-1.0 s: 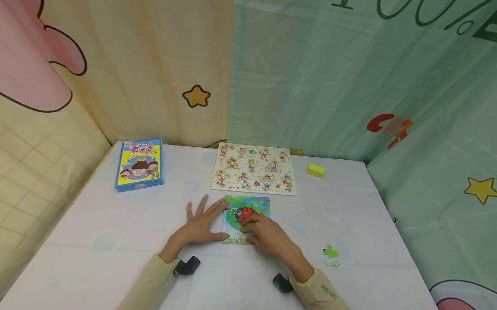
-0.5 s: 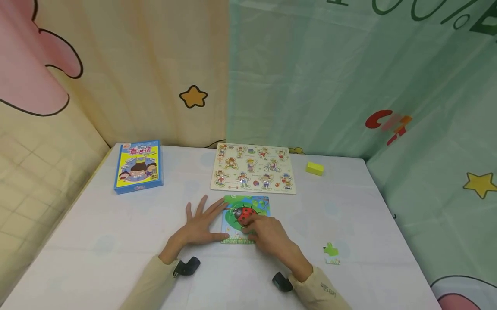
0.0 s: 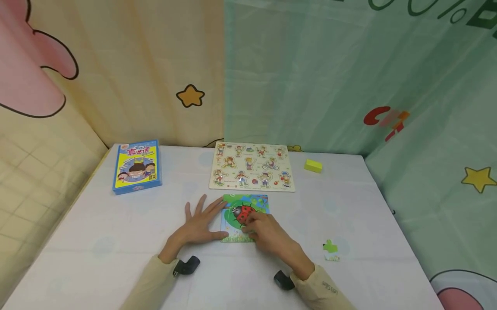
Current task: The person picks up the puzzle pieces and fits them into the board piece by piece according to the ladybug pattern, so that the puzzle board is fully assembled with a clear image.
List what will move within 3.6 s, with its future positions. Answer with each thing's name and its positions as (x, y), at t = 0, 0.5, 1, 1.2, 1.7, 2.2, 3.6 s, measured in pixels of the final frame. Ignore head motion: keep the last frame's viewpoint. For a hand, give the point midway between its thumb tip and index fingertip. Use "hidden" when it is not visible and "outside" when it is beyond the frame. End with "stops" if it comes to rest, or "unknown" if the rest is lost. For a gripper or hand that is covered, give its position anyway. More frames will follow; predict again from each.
green and white puzzle piece: (331, 250) (331, 250) (331, 250) (331, 250) (331, 250) (330, 249) (263, 229)
right hand: (244, 237) (276, 237) (313, 247) (321, 250) (332, 254) (332, 254) (264, 233)

